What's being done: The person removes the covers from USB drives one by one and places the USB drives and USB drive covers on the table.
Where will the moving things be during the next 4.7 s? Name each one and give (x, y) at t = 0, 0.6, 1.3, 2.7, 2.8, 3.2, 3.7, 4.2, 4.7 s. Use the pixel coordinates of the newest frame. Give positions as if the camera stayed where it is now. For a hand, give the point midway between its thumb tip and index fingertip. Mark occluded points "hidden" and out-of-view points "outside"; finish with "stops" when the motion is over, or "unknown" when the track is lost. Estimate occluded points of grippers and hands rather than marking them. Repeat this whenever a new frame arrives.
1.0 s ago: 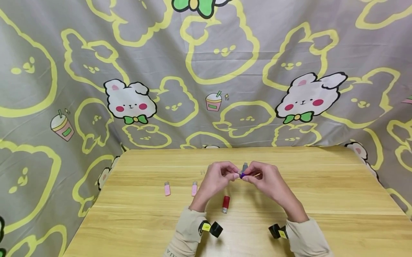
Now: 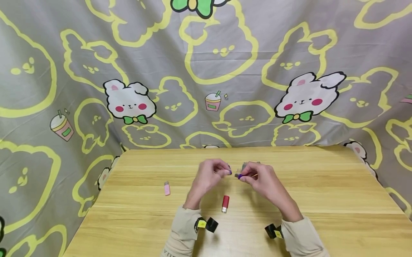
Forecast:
purple USB drive: (239, 176) (241, 180) (214, 186) stops
red USB drive: (225, 202) (225, 202) (225, 202) (225, 202) (225, 202) (224, 203) (223, 205) (222, 199) (224, 178)
clear plastic USB cover: (230, 172) (203, 170) (199, 173) (205, 184) stops
clear plastic USB cover: (224, 210) (224, 210) (224, 210) (224, 210) (224, 210) (224, 210) (221, 210) (218, 200) (220, 177)
left hand: (227, 172) (203, 169) (199, 174) (205, 183) (205, 183) (202, 173) (199, 171) (205, 172) (220, 178)
right hand: (243, 179) (239, 177) (213, 183) (225, 196) (224, 197) (225, 203) (225, 207) (225, 200) (224, 183)

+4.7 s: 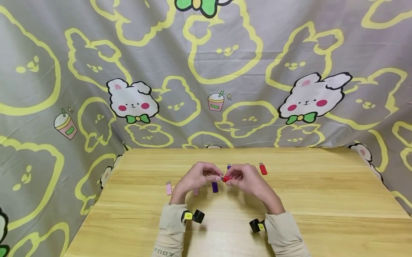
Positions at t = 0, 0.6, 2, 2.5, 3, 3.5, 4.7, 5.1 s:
red USB drive: (227, 178) (227, 177) (236, 186) stops
clear plastic USB cover: (222, 178) (223, 176) hidden (225, 179) (227, 184) stops
right hand: (226, 183) (227, 180) (236, 183) (236, 183) (238, 181) (232, 178) (191, 192) (191, 196)

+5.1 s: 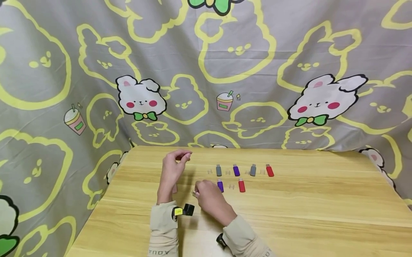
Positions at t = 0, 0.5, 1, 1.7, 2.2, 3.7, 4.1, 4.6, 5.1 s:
pink USB drive: (196, 193) (212, 180) (227, 170) (228, 172) (245, 167) (258, 186) stops
clear plastic USB cover: hidden (208, 177) (222, 167) (223, 169) (203, 159) (243, 183) (252, 184) stops
left hand: (190, 154) (199, 157) (220, 166) (224, 170) (206, 162) (245, 184) (253, 185) (254, 184) (215, 153)
right hand: (197, 196) (210, 182) (225, 172) (227, 173) (244, 168) (260, 184) (266, 181) (267, 180) (248, 177)

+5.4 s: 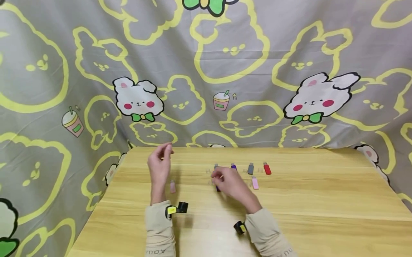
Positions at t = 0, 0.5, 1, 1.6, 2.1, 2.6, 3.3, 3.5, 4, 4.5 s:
pink USB drive: (173, 187) (173, 187) (172, 187) (172, 188) (195, 178) (216, 168) (221, 167) (222, 167) (223, 168) (240, 164)
clear plastic USB cover: (173, 181) (173, 181) hidden hidden (193, 176) (213, 166) (218, 164) (218, 165) (219, 165) (200, 156)
left hand: (171, 145) (152, 147) (149, 148) (149, 148) (163, 148) (195, 153) (218, 164) (219, 164) (219, 164) (200, 156)
right hand: (213, 181) (178, 183) (174, 186) (173, 190) (194, 181) (214, 170) (221, 168) (221, 168) (223, 168) (239, 165)

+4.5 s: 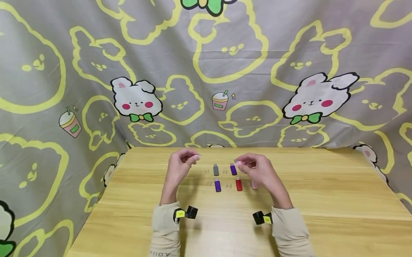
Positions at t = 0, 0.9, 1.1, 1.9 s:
pink USB drive: (239, 164) (273, 184) stops
clear plastic USB cover: (199, 156) (216, 163) (222, 165) (262, 183)
left hand: (199, 156) (218, 163) (224, 167) (261, 183)
right hand: (238, 165) (274, 182) (275, 183) (282, 178)

